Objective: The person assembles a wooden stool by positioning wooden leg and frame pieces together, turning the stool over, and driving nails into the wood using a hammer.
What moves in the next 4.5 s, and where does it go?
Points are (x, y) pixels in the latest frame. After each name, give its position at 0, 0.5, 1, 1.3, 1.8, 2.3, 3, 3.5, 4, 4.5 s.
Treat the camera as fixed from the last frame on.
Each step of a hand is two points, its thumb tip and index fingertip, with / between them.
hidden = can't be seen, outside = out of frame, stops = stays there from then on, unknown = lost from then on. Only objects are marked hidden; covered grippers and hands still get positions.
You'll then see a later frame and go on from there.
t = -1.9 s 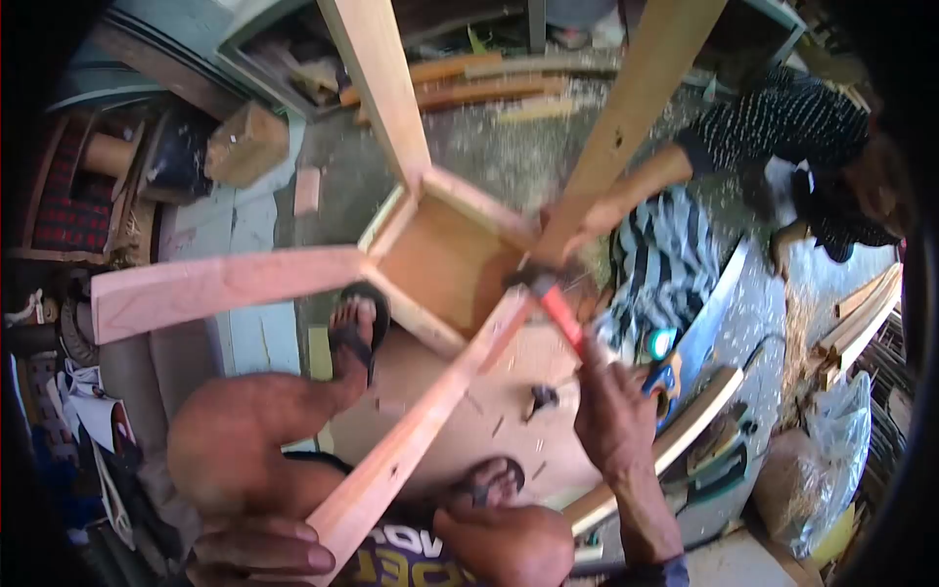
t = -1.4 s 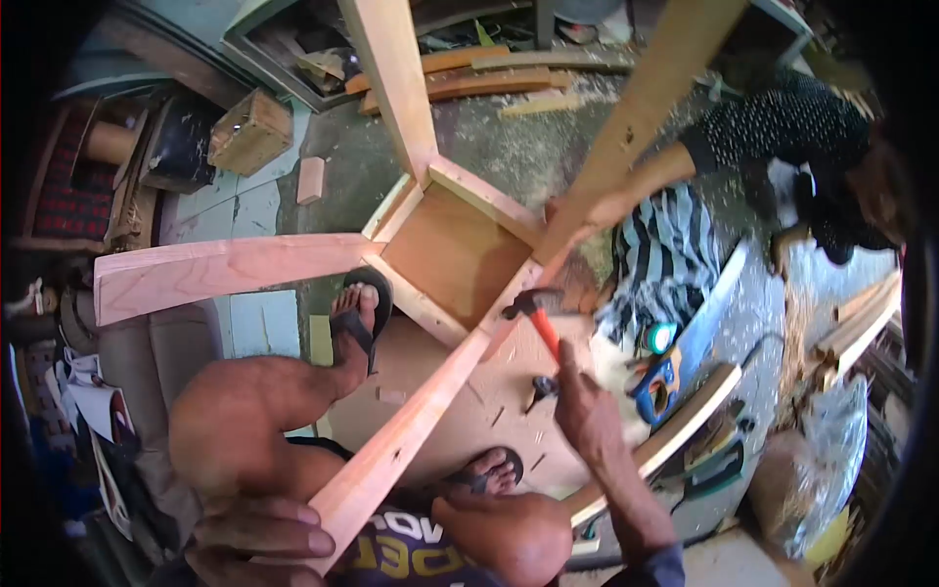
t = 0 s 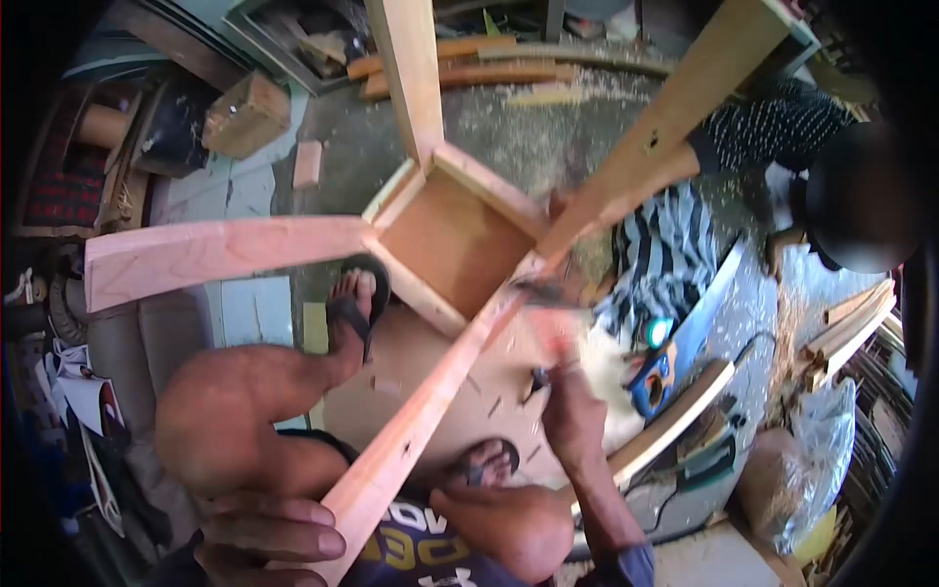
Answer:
wooden stool with orange seat: (455, 247) (473, 250) (485, 243) (485, 243) (486, 243) (514, 256) (552, 331) (508, 311) (454, 216) (381, 196)
claw hammer with orange handle: (555, 335) (606, 338) (544, 315) (555, 324) (534, 329) (549, 354) (598, 394) stops
left hand: outside/(260, 545) outside/(298, 541) outside outside outside/(307, 583) outside/(332, 558) outside/(275, 582) (293, 406)/(370, 374) (157, 278)/(186, 198) (151, 308)/(167, 248)
right hand: (555, 390)/(556, 350) (567, 377)/(595, 333) (560, 384)/(572, 339) (558, 386)/(574, 342) (551, 386)/(562, 348) (560, 398)/(572, 372) (550, 295)/(556, 289) (540, 310)/(543, 302) (511, 286)/(536, 258) (427, 300)/(475, 267)

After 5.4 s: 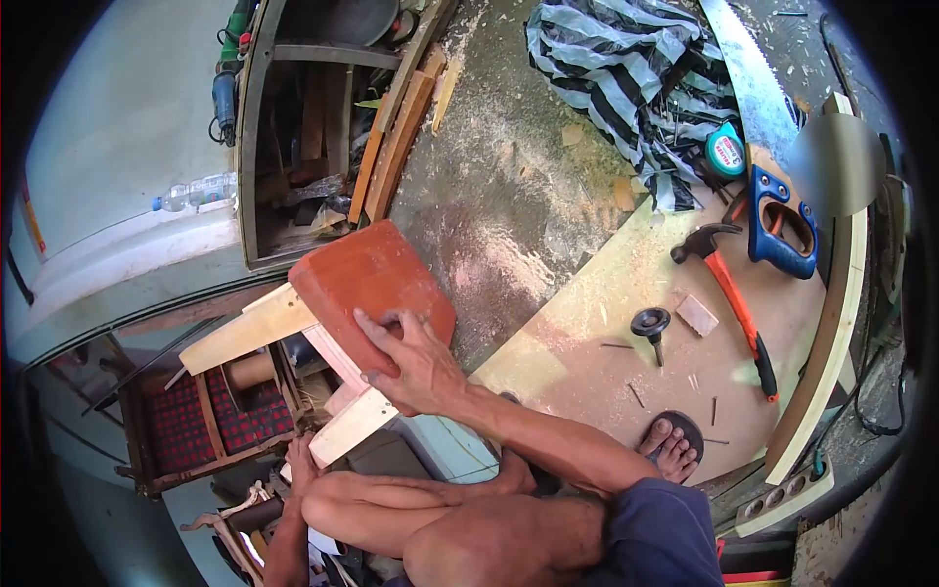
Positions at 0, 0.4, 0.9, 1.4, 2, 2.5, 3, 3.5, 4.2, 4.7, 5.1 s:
wooden stool with orange seat: (349, 326) (349, 338) (343, 350) (358, 354) (344, 360) (358, 366) (289, 418) (250, 353) (243, 355) (251, 340) (234, 368)
left hand: (328, 462)/(313, 434) (334, 461)/(320, 437) (346, 456)/(332, 439) (329, 460)/(318, 437) (335, 469)/(313, 443) (362, 484)/(354, 459) (405, 460)/(383, 448) (483, 381)/(452, 346) (308, 350)/(310, 335) (330, 372)/(332, 357) (277, 419)/(274, 395)
right hand: (371, 380)/(364, 312) (470, 419)/(457, 369) (397, 428)/(384, 377) (435, 361)/(439, 329) (384, 290)/(385, 257) (333, 279)/(355, 331) (126, 407)/(203, 413) (179, 400)/(192, 357) (173, 433)/(170, 385) (165, 386)/(180, 344) (188, 389)/(170, 340)

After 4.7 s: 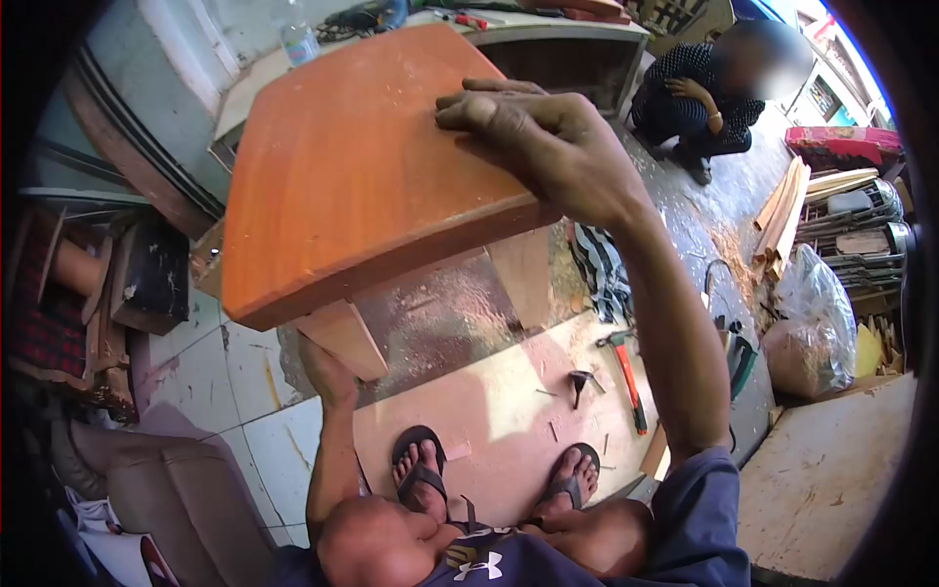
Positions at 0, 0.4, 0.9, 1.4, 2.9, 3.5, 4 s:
wooden stool with orange seat: (403, 198) (381, 204) (376, 195) (341, 202) (355, 188) (360, 200) (360, 191)
claw hammer with orange handle: (628, 374) (628, 374) (628, 374) (628, 374) (587, 305) (561, 416) (573, 368)
left hand: (326, 311)/(325, 299) (235, 325)/(244, 291) (226, 271)/(268, 230) (262, 289)/(275, 262) (468, 229)/(475, 121) (533, 149)/(495, 176) (533, 156)/(499, 175)
right hand: (474, 113)/(462, 117) (410, 146)/(422, 89) (575, 144)/(533, 147) (533, 213)/(510, 207) (570, 338)/(574, 309) (595, 303)/(591, 296) (594, 268)/(600, 257)

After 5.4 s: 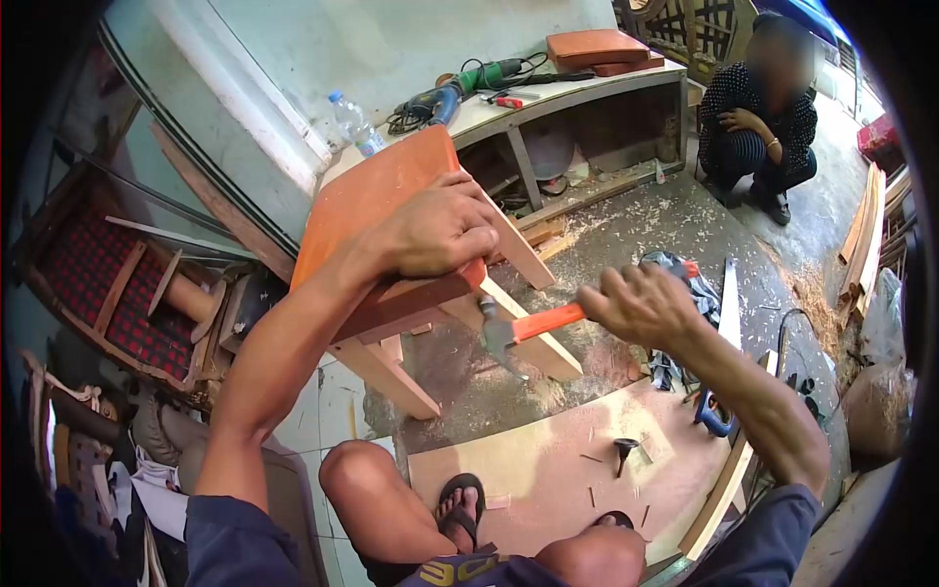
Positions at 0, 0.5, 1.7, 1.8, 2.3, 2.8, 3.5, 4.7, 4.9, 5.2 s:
claw hammer with orange handle: (546, 321) (618, 409) (652, 468) stops
metal nail: hidden hidden hidden hidden (446, 298) (443, 298) (443, 297) (551, 348) hidden hidden
left hand: (487, 256)/(477, 267) (488, 238)/(469, 249) (525, 380)/(535, 365) (517, 433)/(526, 414) (461, 510)/(487, 493) (476, 517)/(503, 501) (489, 513)/(513, 503) (295, 369)/(315, 344) (243, 257)/(253, 251) (313, 217)/(339, 219)
right hand: (580, 339)/(587, 335) (623, 425)/(638, 428) (654, 349)/(671, 329) (602, 346)/(618, 319) (472, 293)/(479, 285) (469, 294)/(477, 283) (466, 289)/(485, 277) (571, 330)/(557, 335) (577, 313)/(567, 323) (563, 308)/(552, 318)

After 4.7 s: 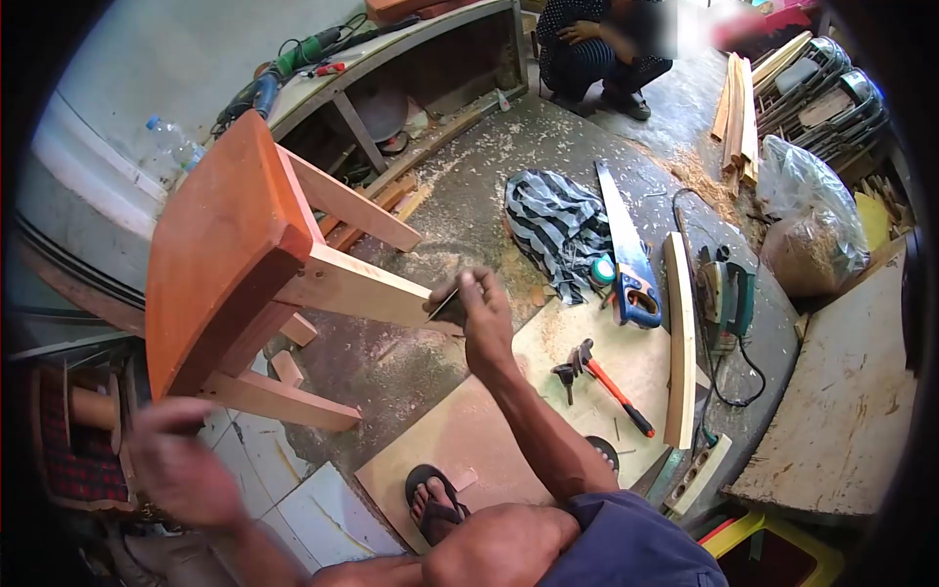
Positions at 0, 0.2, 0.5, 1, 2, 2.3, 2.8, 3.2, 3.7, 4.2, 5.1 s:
wooden stool with orange seat: (264, 279) (270, 283) (272, 283) (233, 308) (331, 341) stops
claw hammer with orange handle: (609, 384) (609, 384) (609, 384) (609, 384) (609, 384) (609, 384) (609, 384) (603, 377) (551, 361) (398, 401) (299, 443)
metal nail: (443, 304) hidden hidden hidden hidden hidden (357, 422) (366, 412) (340, 409) (339, 401) hidden
left hand: (177, 448)/(184, 408) (101, 338)/(110, 327) (151, 261)/(178, 252) (190, 390)/(201, 364) (283, 409)/(275, 400) (368, 435)/(350, 419) (360, 425)/(344, 411) (364, 420)/(354, 413) (329, 415)/(331, 409) (333, 409)/(330, 404) (339, 415)/(329, 401)
right hand: (458, 276)/(445, 287) (458, 257)/(450, 271) (441, 258)/(432, 273) (433, 152)/(425, 177) (343, 345)/(332, 339) (352, 440)/(348, 429) (534, 380)/(530, 370) (600, 386)/(608, 371) (549, 389)/(545, 365) (435, 428)/(430, 398) (330, 481)/(328, 435)

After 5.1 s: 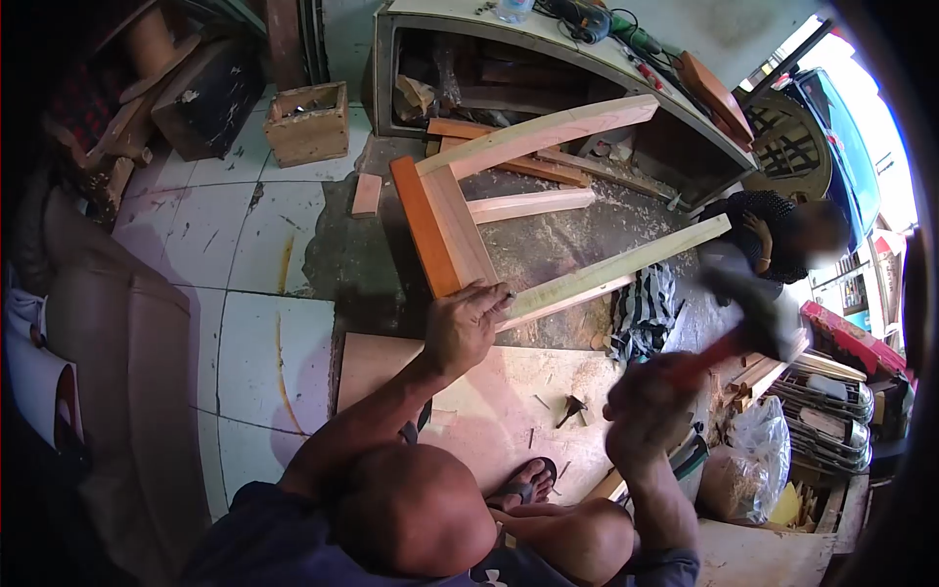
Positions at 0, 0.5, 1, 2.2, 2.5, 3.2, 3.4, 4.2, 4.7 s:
wooden stool with orange seat: (499, 227) (499, 227) (492, 234) (487, 242) (487, 238) (487, 237) (485, 240) (523, 262) (523, 262)
claw hammer with orange handle: (714, 355) (584, 328) hidden hidden (656, 338) (558, 352) (537, 355) (563, 465) (573, 425)
left hand: (499, 303)/(508, 287) (504, 301)/(508, 286) (453, 250)/(426, 214) (446, 243)/(435, 213) (444, 249)/(437, 218) (449, 254)/(442, 223) (447, 255)/(440, 225) (527, 425)/(546, 417) (533, 244)/(535, 237)
right hand: (675, 384)/(668, 352) (608, 369)/(616, 360) (763, 388)/(735, 376) (689, 378)/(681, 383) (601, 416)/(605, 423) (658, 394)/(648, 415) (580, 405)/(588, 410) (525, 515)/(521, 521) (549, 453)/(546, 457)

